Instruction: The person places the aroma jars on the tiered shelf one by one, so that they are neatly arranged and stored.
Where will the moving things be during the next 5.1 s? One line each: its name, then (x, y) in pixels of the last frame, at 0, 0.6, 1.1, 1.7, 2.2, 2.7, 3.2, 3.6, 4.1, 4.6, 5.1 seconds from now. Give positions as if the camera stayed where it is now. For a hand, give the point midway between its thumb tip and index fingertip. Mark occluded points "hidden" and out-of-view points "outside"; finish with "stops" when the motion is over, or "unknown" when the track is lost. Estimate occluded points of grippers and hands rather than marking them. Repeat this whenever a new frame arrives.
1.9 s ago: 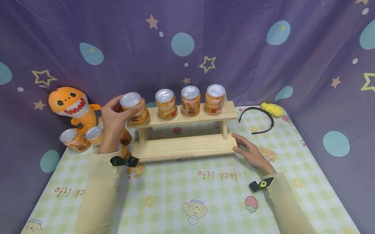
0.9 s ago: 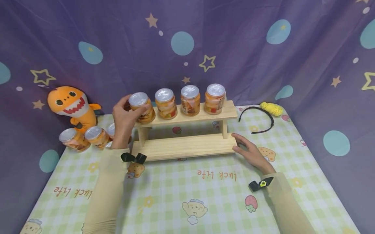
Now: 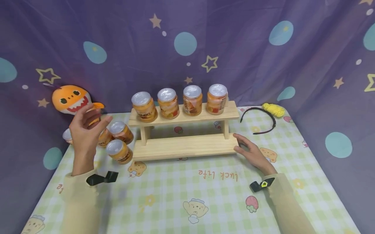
orange aroma jar with silver lid: (120, 151) (120, 151) (119, 151) (119, 151) (117, 152) (114, 147) (130, 141) (150, 136) (177, 134) (197, 135) (214, 137)
left hand: (99, 111) (104, 137) (112, 145) (114, 146) (112, 147) (109, 142) (126, 135) (147, 131) (175, 130) (196, 130) (214, 132)

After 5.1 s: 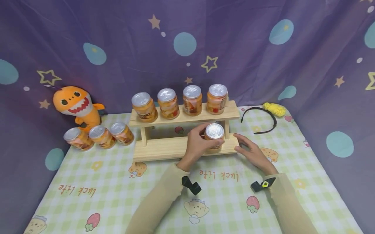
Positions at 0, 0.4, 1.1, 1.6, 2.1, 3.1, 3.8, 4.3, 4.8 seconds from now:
left hand: (214, 132) (219, 130) (215, 131) (187, 129) (143, 128) (68, 129) (58, 131) (68, 132) (73, 133)

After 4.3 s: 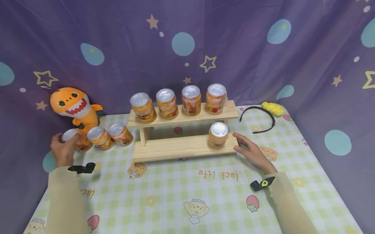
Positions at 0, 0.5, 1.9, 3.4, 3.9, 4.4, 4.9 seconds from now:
orange aroma jar with silver lid: (77, 140) (77, 140) (61, 143) (121, 140) (153, 139) (180, 137) (193, 137)
left hand: (66, 133) (71, 134) (54, 135) (116, 134) (150, 133) (179, 132) (193, 132)

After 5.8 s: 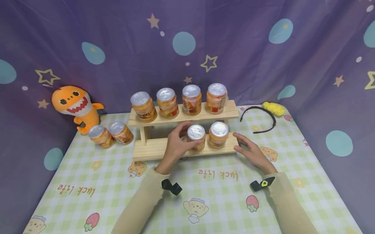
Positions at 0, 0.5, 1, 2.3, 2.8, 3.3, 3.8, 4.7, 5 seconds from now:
orange aroma jar with silver lid: (102, 136) (102, 136) (102, 136) (101, 137) (100, 137) (91, 139) (87, 137) (126, 137) (140, 137)
left hand: (193, 132) (168, 130) (129, 130) (94, 130) (96, 129) (86, 131) (83, 129) (123, 132) (137, 132)

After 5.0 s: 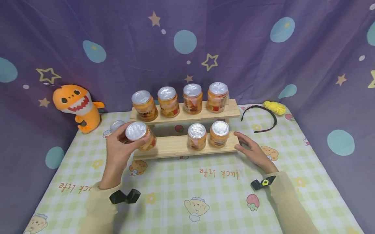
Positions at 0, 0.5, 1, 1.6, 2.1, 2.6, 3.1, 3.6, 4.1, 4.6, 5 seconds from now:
orange aroma jar with silver lid: (141, 136) (164, 139) (172, 139) stops
left hand: (138, 131) (162, 133) (171, 134) (171, 134) (144, 125) (108, 120) (106, 123) (115, 127) (117, 126) (114, 126) (109, 126)

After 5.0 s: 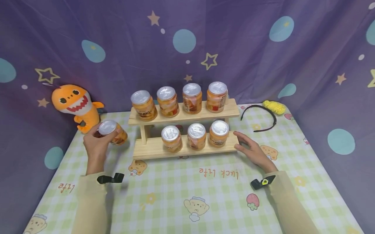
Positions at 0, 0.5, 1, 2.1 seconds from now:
orange aroma jar with silver lid: (113, 132) (117, 133) (134, 137) hidden
left hand: (109, 126) (113, 127) (131, 131) unknown

